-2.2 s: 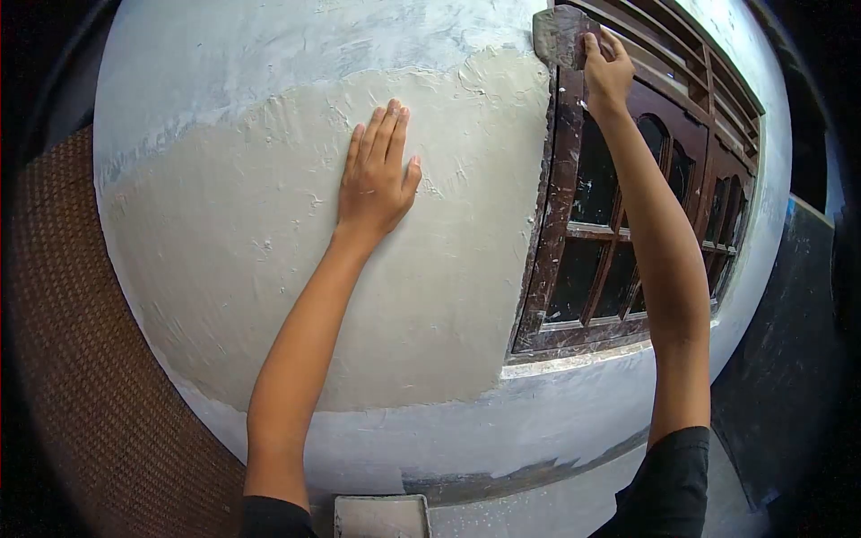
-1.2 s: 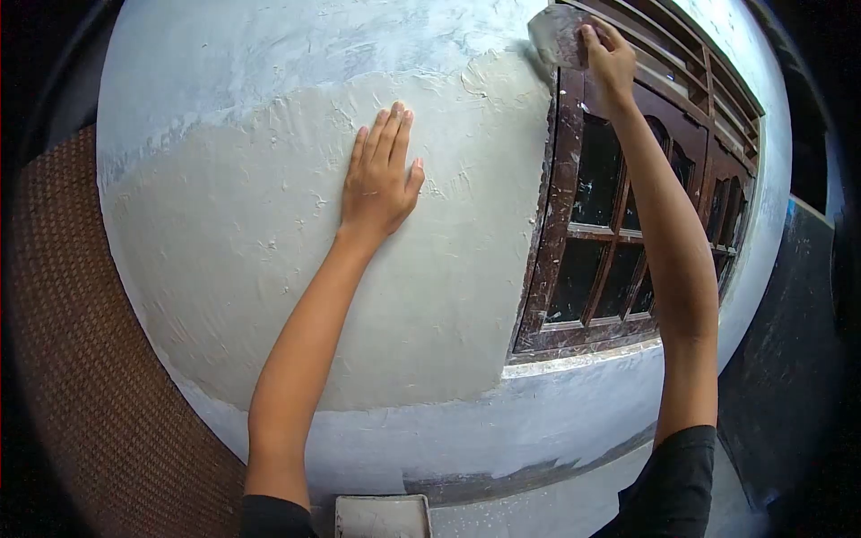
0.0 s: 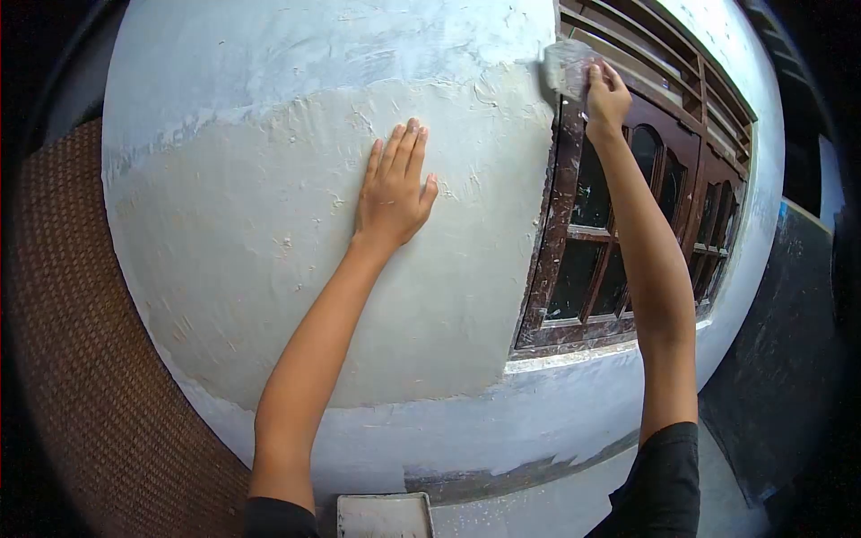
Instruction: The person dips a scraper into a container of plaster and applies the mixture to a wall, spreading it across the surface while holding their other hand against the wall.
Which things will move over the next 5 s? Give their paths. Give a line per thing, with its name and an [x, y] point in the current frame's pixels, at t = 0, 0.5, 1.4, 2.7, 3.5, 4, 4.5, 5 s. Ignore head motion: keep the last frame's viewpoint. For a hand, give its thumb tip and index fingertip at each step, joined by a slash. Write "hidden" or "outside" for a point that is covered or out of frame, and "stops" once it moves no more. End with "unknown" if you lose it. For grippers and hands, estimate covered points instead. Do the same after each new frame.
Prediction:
plaster-covered pink scraper: [569, 69] [569, 85] [576, 133] [402, 535] outside outside [413, 537] [398, 506]
left hand: [430, 176]/[422, 128] [431, 185]/[422, 135] [414, 250]/[402, 200] outside/[339, 536] outside outside outside [331, 531]/[322, 516]
right hand: [596, 66]/[598, 63] [577, 75]/[580, 70] [600, 129]/[603, 126] [411, 535]/[412, 531] outside outside [412, 529]/[411, 529] [407, 504]/[402, 499]

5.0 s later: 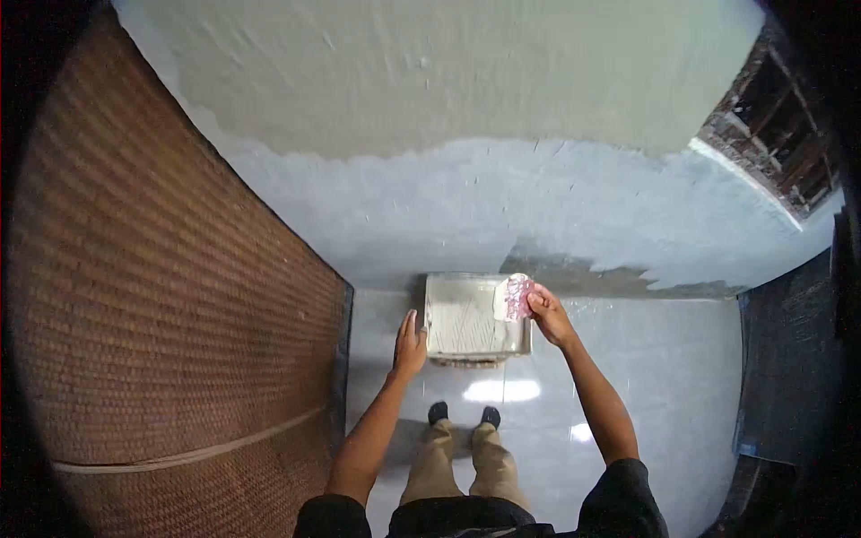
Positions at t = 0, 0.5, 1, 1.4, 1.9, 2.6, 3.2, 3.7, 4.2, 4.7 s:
plaster-covered pink scraper: [515, 297] [553, 199] [700, 15] hidden hidden hidden hidden hidden hidden hidden
left hand: [424, 330]/[413, 310] [392, 205]/[380, 170] outside unknown
right hand: [528, 296]/[520, 287] [576, 223]/[568, 206] [733, 42]/[707, 22] unknown

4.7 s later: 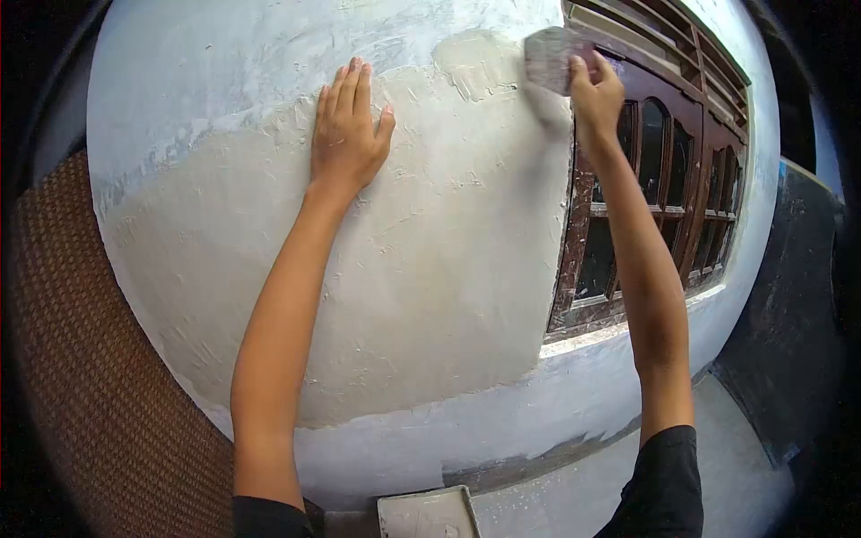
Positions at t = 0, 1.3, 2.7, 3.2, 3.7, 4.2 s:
plaster-covered pink scraper: [556, 61] [492, 78] [568, 74] [565, 83] [554, 65] [555, 56]
right hand: [572, 59]/[581, 51] [511, 67]/[515, 51] [587, 70]/[595, 66] [583, 78]/[593, 72] [572, 58]/[580, 51] [573, 50]/[581, 42]

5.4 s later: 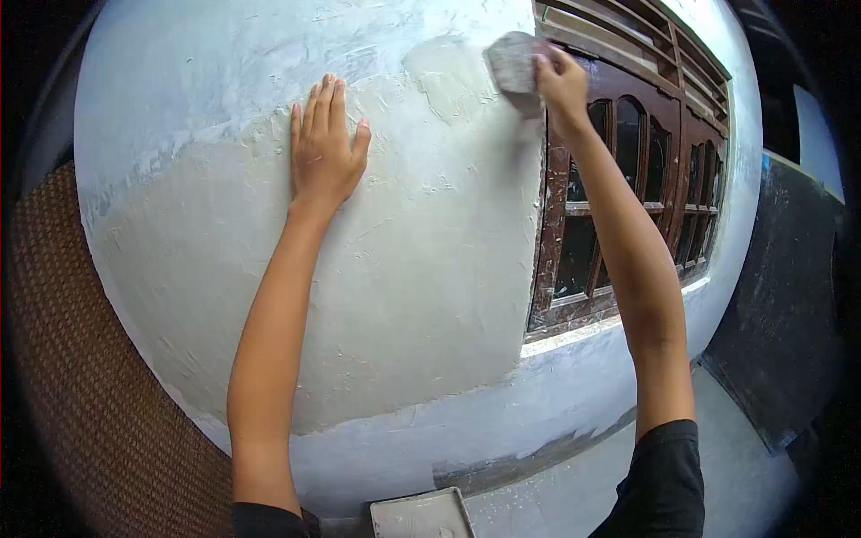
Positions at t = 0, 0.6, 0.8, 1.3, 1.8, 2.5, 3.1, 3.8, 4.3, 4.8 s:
plaster-covered pink scraper: [518, 63] [515, 42] [450, 77] [499, 70] [544, 70] [530, 103] [526, 100] [539, 100] [565, 105] [571, 111]
right hand: [537, 55]/[546, 47] [520, 37]/[529, 32] [467, 63]/[470, 45] [517, 60]/[521, 48] [554, 67]/[560, 63] [548, 100]/[557, 92] [546, 100]/[554, 90] [558, 99]/[565, 93] [580, 103]/[584, 102] [583, 111]/[590, 108]

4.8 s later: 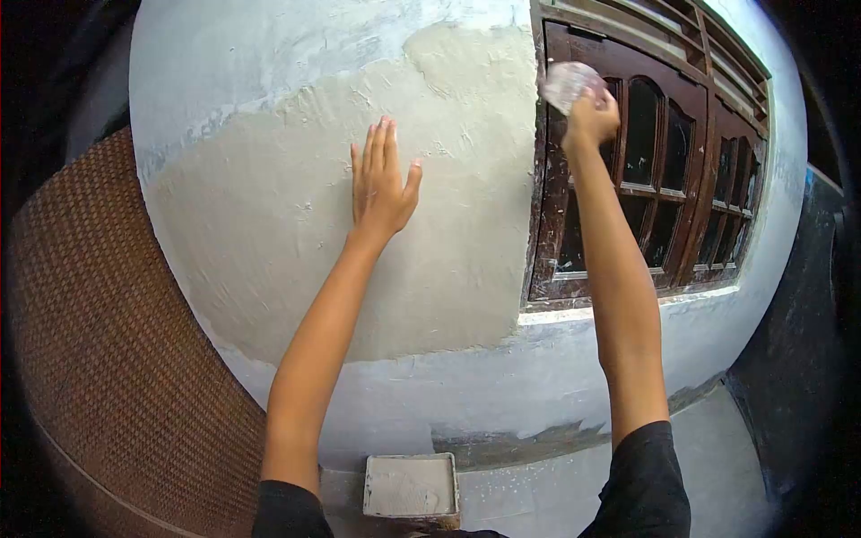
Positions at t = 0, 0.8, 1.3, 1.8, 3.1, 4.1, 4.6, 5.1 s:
plaster-covered pink scraper: [572, 87] [522, 183] [390, 398] [405, 479] [380, 504] [420, 491] [412, 424] [420, 288]
left hand: [416, 162]/[391, 121] [377, 255]/[363, 214] [328, 392]/[323, 371] [349, 477]/[343, 465] [359, 510]/[354, 505] [350, 488]/[346, 481] [342, 409]/[340, 391] [319, 290]/[312, 259]
right hand: [582, 87]/[592, 85] [534, 183]/[544, 177] [398, 397]/[400, 392] [409, 476]/[412, 473] [385, 502]/[381, 501] [421, 484]/[416, 484] [422, 423]/[420, 414] [435, 301]/[433, 291]

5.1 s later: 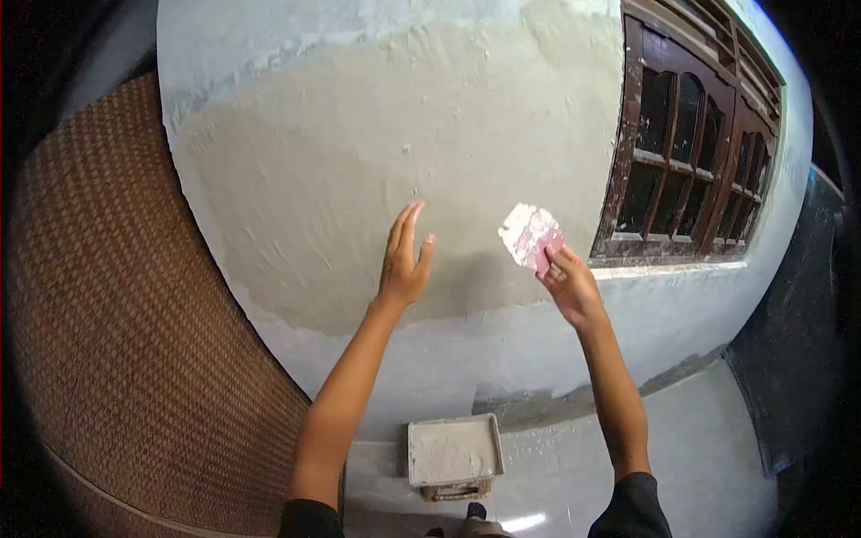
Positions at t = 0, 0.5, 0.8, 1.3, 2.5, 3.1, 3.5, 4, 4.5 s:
plaster-covered pink scraper: [531, 237] outside outside [469, 8] outside outside outside outside [513, 3]
left hand: [429, 237]/[419, 205] [424, 51]/[405, 24] [384, 27]/[373, 2] [379, 22]/outside [401, 30]/outside [401, 30]/outside unknown
right hand: [550, 249]/[542, 240] [522, 2]/outside [482, 13]/[477, 4] [483, 31]/[479, 23] outside outside outside outside outside

